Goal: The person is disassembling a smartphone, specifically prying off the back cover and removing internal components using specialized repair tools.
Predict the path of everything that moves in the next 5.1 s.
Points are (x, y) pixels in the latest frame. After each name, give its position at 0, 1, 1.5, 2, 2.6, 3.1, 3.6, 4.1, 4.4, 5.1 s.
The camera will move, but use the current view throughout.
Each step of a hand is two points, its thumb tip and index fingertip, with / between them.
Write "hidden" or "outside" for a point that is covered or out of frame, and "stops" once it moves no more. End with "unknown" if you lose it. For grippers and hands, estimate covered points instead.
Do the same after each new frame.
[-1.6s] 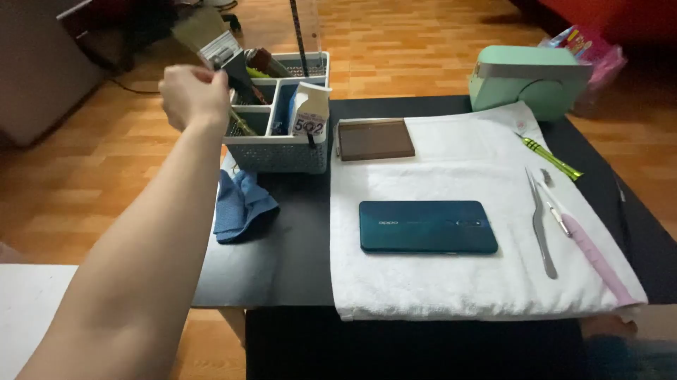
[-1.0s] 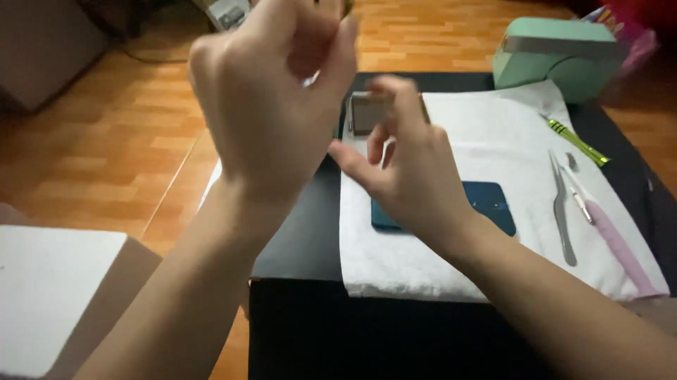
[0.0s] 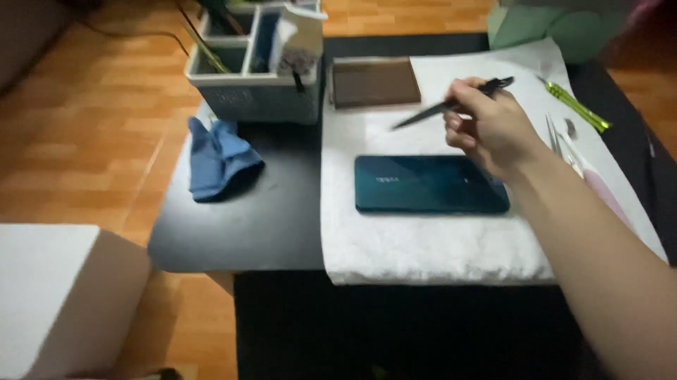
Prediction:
small black knife: (450, 103) (419, 109) (418, 123) (416, 125) (424, 125) (423, 126) (419, 128) stops
left hand: (495, 122)/(481, 124) (454, 209)/(456, 206) (346, 156)/(351, 134) (353, 166)/(361, 144) (345, 164)/(357, 134) (325, 168)/(337, 130) (315, 167)/(331, 133) (321, 163)/(334, 135) (339, 159)/(342, 137) (355, 161)/(360, 155)
right hand: (451, 82)/(445, 91) (429, 91)/(412, 104) (423, 97)/(424, 122) (422, 101)/(422, 128) (431, 100)/(430, 129) (429, 100)/(430, 130) (426, 109)/(439, 133) (423, 110)/(438, 134) (424, 109)/(440, 135) (424, 104)/(424, 136)

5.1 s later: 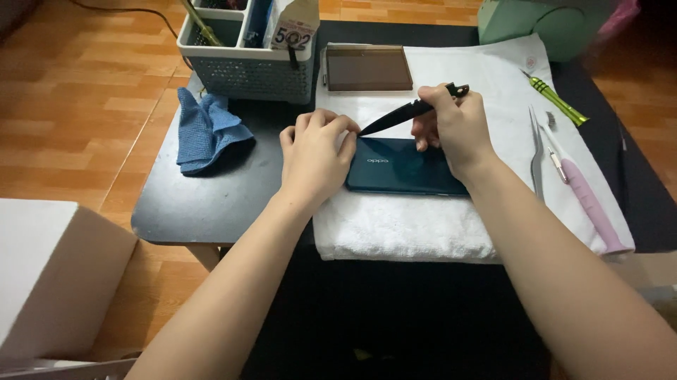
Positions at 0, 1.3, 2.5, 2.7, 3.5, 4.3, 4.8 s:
small black knife: (414, 110) (416, 126) (420, 125) (424, 129) (423, 129) (422, 132) (438, 126)
left hand: (350, 140)/(356, 135) (349, 140)/(357, 136) (387, 124)/(389, 124) (394, 126)/(396, 126) (394, 130)/(401, 129) (395, 128)/(399, 128) (394, 130)/(395, 118)
right hand: (420, 85)/(418, 117) (431, 110)/(425, 120) (440, 113)/(431, 125) (440, 113)/(433, 126) (442, 113)/(439, 126) (439, 120)/(434, 126) (455, 124)/(453, 123)

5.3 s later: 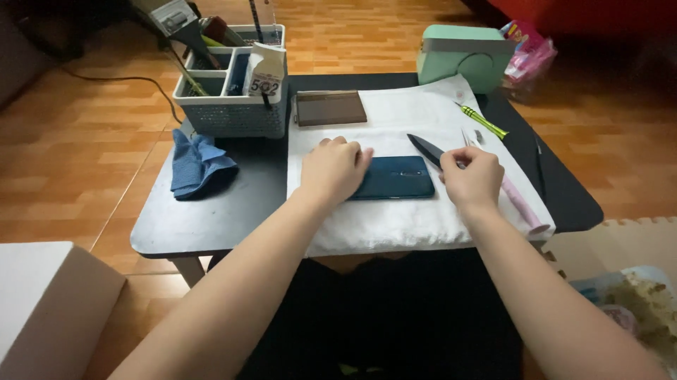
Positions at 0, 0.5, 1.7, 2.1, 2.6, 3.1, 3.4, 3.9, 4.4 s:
small black knife: (436, 154) (432, 160) (433, 163) (434, 162) (434, 165) (434, 167) (435, 169) (450, 148) (389, 195)
left hand: (370, 155)/(356, 160) (396, 195)/(363, 156) (398, 192)/(364, 158) (397, 193)/(365, 159) (399, 194)/(364, 160) (400, 194)/(365, 159) (399, 193)/(364, 159) (387, 171)/(363, 150) (299, 133)/(321, 137)
right hand: (447, 160)/(442, 161) (444, 166)/(440, 165) (445, 170)/(440, 170) (448, 171)/(441, 170) (448, 174)/(442, 173) (448, 177)/(442, 178) (449, 177)/(444, 181) (462, 167)/(460, 162) (401, 189)/(398, 190)

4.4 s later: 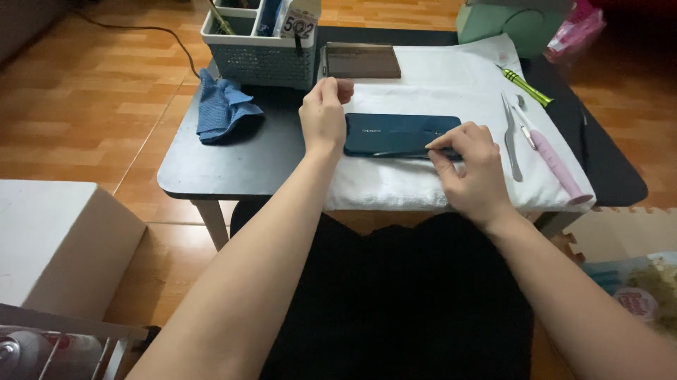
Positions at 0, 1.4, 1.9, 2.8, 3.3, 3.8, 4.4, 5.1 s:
small black knife: (421, 153) (414, 153) (414, 153) (423, 154) (438, 153) (447, 153) (471, 154) (419, 99)
left hand: (331, 81)/(352, 88) (365, 116)/(377, 109) (378, 114)/(378, 112) (398, 131)/(376, 114) (395, 130)/(376, 114) (394, 131)/(376, 114) (394, 130)/(378, 113) (399, 101)/(394, 113)
right hand: (434, 147)/(431, 148) (428, 150)/(423, 152) (427, 152)/(422, 153) (441, 152)/(436, 152) (454, 152)/(453, 152) (464, 153)/(460, 152) (490, 154)/(486, 153) (426, 103)/(431, 103)

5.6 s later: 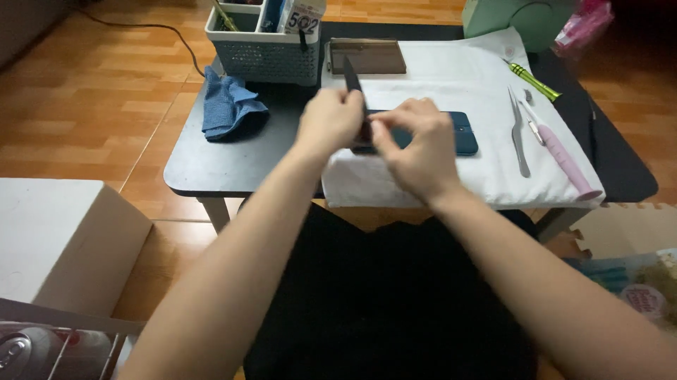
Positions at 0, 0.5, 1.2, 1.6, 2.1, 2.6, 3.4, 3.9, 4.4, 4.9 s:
small black knife: (358, 97) (338, 126) (343, 126) (342, 127) (342, 126) (343, 127) (342, 136) (337, 128) (270, 24) outside
left hand: (359, 100)/(362, 112) (335, 119)/(334, 130) (344, 122)/(342, 134) (344, 123)/(343, 137) (341, 121)/(340, 134) (338, 119)/(338, 134) (342, 130)/(338, 138) (335, 122)/(334, 131) (260, 22)/(266, 43) outside
right hand: (379, 120)/(376, 122) (403, 134)/(395, 131) (404, 132)/(396, 128) (403, 132)/(395, 128) (404, 132)/(394, 128) (404, 131)/(396, 129) (404, 132)/(396, 128) (405, 132)/(396, 128) (404, 130)/(393, 132) (404, 133)/(391, 132)

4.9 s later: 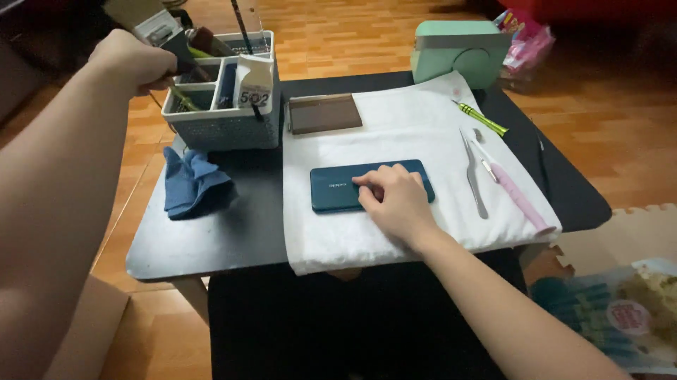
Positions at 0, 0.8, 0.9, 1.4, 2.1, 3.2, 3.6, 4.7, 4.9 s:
left hand: (166, 76)/(163, 84) (180, 70)/(170, 54) (182, 75)/(176, 59) (306, 150)/(315, 143) (340, 157)/(341, 159) (389, 155)/(385, 153) (388, 158)/(385, 153) (384, 163)/(385, 154) (383, 164)/(386, 155)
right hand: (365, 187)/(353, 186) (363, 184)/(353, 187) (359, 176)/(352, 183) (339, 155)/(355, 163) (361, 151)/(372, 160) (401, 144)/(403, 158) (407, 146)/(410, 157) (431, 168)/(431, 170) (429, 177)/(430, 183)

